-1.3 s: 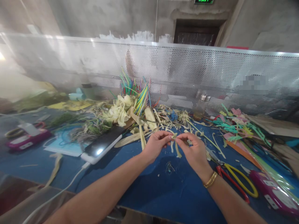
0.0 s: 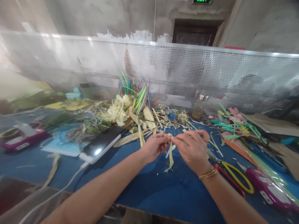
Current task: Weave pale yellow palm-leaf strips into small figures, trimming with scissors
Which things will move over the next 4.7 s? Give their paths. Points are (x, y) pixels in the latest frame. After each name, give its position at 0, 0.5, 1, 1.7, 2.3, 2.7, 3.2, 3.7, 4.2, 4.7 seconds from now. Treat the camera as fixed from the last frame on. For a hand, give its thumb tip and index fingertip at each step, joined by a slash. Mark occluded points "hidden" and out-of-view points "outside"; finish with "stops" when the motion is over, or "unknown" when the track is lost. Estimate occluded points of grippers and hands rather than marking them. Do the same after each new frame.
left hand: (172, 138)/(170, 140) (174, 139)/(172, 139) (176, 141)/(173, 140) (176, 144)/(173, 143) (173, 141)/(173, 140) (174, 140)/(176, 138) (170, 135)/(169, 137) (168, 135)/(165, 137) (170, 141)/(169, 141) (172, 142)/(170, 146)
right hand: (177, 143)/(171, 141) (176, 138)/(176, 141) (174, 139)/(180, 146) (175, 138)/(177, 146) (178, 135)/(178, 144) (179, 135)/(177, 143) (175, 137)/(171, 141) (182, 142)/(178, 136) (174, 144)/(169, 143) (174, 142)/(174, 144)

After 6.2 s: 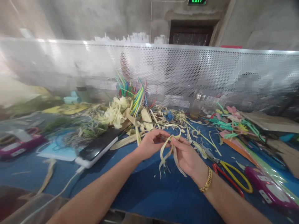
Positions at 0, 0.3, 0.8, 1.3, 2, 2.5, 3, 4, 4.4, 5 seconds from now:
pale yellow palm-leaf strips being woven: (171, 139) (169, 139) (168, 138) (165, 136) (163, 132) (166, 138) (168, 140) (169, 142) (169, 146) (172, 150)
left hand: (170, 145)/(169, 138) (171, 143)/(167, 139) (168, 139)/(165, 136) (163, 131)/(160, 131) (161, 131)/(158, 130) (167, 137)/(164, 136) (169, 141)/(166, 139) (170, 143)/(167, 142) (172, 148)/(169, 146) (172, 153)/(170, 151)
right hand: (172, 139)/(175, 143) (172, 139)/(174, 144) (170, 141)/(171, 141) (170, 141)/(169, 142) (183, 136)/(179, 130) (172, 141)/(170, 142) (168, 144)/(171, 151) (170, 143)/(175, 150) (170, 141)/(172, 143) (185, 130)/(186, 133)

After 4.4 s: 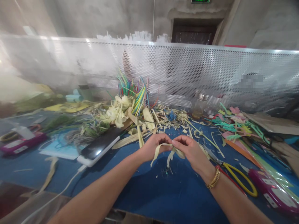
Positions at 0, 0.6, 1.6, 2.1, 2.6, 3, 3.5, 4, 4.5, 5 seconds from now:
pale yellow palm-leaf strips being woven: (172, 146) (175, 151) (172, 137) (171, 138) (174, 144) (173, 139) (171, 139) (172, 136) (169, 143) (170, 137)
left hand: (175, 149)/(172, 147) (175, 154)/(172, 152) (170, 137)/(169, 137) (171, 138)/(166, 142) (174, 146)/(173, 147) (173, 140)/(172, 137) (171, 141)/(173, 140) (170, 136)/(169, 135) (176, 144)/(170, 143) (173, 138)/(167, 136)
right hand: (173, 142)/(175, 144) (188, 130)/(189, 134) (184, 135)/(186, 129) (179, 139)/(177, 140) (180, 136)/(175, 143) (180, 137)/(181, 133) (162, 162)/(154, 161) (181, 138)/(178, 143) (175, 138)/(177, 144) (172, 142)/(173, 146)

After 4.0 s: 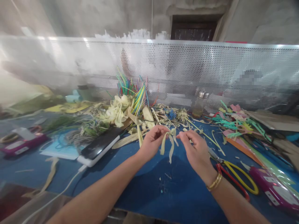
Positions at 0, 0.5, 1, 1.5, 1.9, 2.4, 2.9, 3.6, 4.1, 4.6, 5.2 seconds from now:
pale yellow palm-leaf strips being woven: (171, 135) (169, 142) (170, 136) (169, 136) (168, 135) (167, 136) (167, 134) (174, 145) (172, 140) stops
left hand: (169, 135)/(168, 134) (175, 143)/(170, 142) (172, 137)/(167, 135) (173, 139)/(170, 138) (173, 139)/(169, 135) (172, 138)/(168, 141) (170, 135)/(165, 138) (177, 147)/(177, 150) (172, 138)/(169, 137) (173, 139)/(171, 140) (175, 141)/(172, 138)
right hand: (181, 137)/(178, 142) (175, 137)/(176, 143) (171, 141)/(173, 145) (174, 141)/(170, 140) (173, 140)/(172, 142) (171, 141)/(172, 146) (172, 142)/(174, 148) (179, 136)/(184, 135) (176, 140)/(175, 143) stops

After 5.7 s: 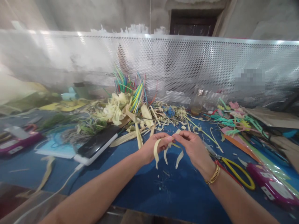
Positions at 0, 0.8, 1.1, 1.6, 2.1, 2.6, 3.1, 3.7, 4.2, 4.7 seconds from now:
pale yellow palm-leaf strips being woven: (171, 141) (172, 142) (169, 137) (169, 137) (168, 139) (170, 134) (172, 137) (172, 137) (171, 136) (170, 139)
left hand: (174, 139)/(172, 143) (174, 139)/(172, 145) (168, 131)/(171, 137) (169, 133)/(169, 140) (171, 140)/(166, 142) (171, 138)/(169, 135) (173, 140)/(170, 136) (174, 140)/(171, 140) (171, 137)/(168, 137) (173, 139)/(168, 142)
right hand: (174, 135)/(176, 141) (178, 131)/(177, 139) (173, 137)/(172, 139) (175, 137)/(174, 139) (176, 137)/(176, 139) (185, 130)/(179, 130) (180, 133)/(177, 134) (182, 131)/(182, 128) (175, 136)/(175, 136) (172, 141)/(174, 141)

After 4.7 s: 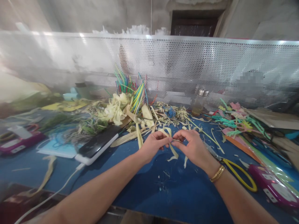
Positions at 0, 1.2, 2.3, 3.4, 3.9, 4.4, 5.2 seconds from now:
left hand: (174, 139)/(169, 143) (175, 142)/(172, 142) (176, 144)/(171, 145) (174, 141)/(172, 142) (173, 140)/(172, 143) (176, 142)/(176, 139) (174, 138)/(173, 141)
right hand: (172, 142)/(175, 142) (176, 135)/(178, 138) (175, 136)/(180, 143) (182, 131)/(181, 132) stops

